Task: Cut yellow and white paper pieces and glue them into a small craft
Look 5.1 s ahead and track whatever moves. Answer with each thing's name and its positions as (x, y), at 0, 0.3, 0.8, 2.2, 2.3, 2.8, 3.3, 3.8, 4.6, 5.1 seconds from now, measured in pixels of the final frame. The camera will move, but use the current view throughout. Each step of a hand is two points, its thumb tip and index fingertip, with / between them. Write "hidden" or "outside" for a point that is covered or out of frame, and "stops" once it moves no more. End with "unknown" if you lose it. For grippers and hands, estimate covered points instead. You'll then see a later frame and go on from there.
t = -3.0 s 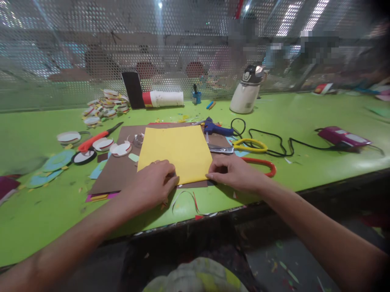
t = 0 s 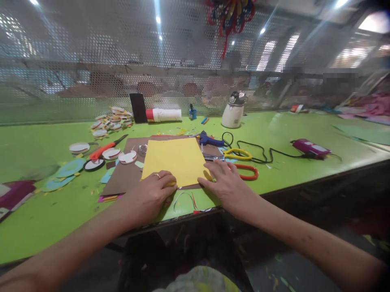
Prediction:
yellow paper sheet: (175, 161) (177, 162) (177, 163) (183, 146) (180, 149) (186, 150) (190, 152) (192, 156) (184, 135) (185, 138)
right hand: (218, 187)/(200, 180) (226, 192)/(203, 183) (221, 187)/(209, 182) (200, 152)/(210, 138) (198, 152)/(209, 138) (190, 167)/(195, 152) (187, 181)/(186, 173) (179, 185)/(177, 176) (175, 166)/(177, 160) (175, 167)/(176, 165)

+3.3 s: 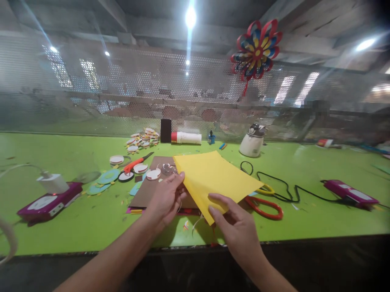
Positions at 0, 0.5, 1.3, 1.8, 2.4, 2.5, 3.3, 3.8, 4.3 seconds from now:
yellow paper sheet: (213, 178) (215, 183) (209, 162) (209, 165) (206, 168) (204, 167) (204, 174) stops
left hand: (186, 175)/(191, 171) (184, 175)/(189, 172) (188, 162)/(191, 158) (191, 167)/(192, 158) (184, 166)/(188, 160) (184, 166)/(188, 160) (192, 174)/(193, 165) (198, 182)/(197, 168) (203, 190)/(201, 175)
right hand: (210, 207)/(208, 198) (202, 210)/(199, 200) (200, 190)/(199, 184) (198, 191)/(197, 188) (200, 196)/(198, 190) (200, 196)/(198, 190) (209, 193)/(205, 188) stops

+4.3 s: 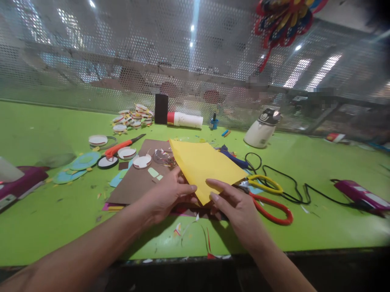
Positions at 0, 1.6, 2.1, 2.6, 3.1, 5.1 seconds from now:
yellow paper sheet: (205, 166) (196, 160) (175, 148) (173, 129) (166, 131) (163, 136)
large scissors with red and yellow handles: (256, 191) (250, 189) (270, 204) (236, 202) (214, 190) (225, 200)
left hand: (202, 189)/(200, 167) (197, 176)/(197, 170) (183, 156)/(179, 153) (187, 127)/(179, 127) (192, 134)/(183, 123) (198, 142)/(195, 140)
right hand: (209, 194)/(206, 182) (278, 197)/(249, 180) (276, 221)/(260, 195) (224, 205)/(217, 189) (205, 191)/(194, 178) (216, 212)/(209, 196)

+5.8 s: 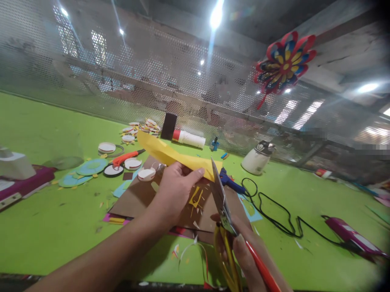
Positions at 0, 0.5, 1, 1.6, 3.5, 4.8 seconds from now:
yellow paper sheet: (182, 158) (183, 158) (185, 159) (186, 160) (193, 162) (197, 163)
large scissors with red and yellow handles: (227, 224) (229, 226) (231, 229) (232, 231) (235, 231) (234, 236)
left hand: (210, 168)/(207, 166) (211, 170)/(208, 167) (214, 173)/(210, 167) (214, 174)/(209, 167) (209, 170)/(210, 171) (210, 170)/(214, 169)
right hand: (224, 236)/(214, 222) (229, 234)/(215, 226) (229, 237)/(219, 225) (236, 234)/(213, 219) (242, 233)/(214, 231) (244, 240)/(215, 239)

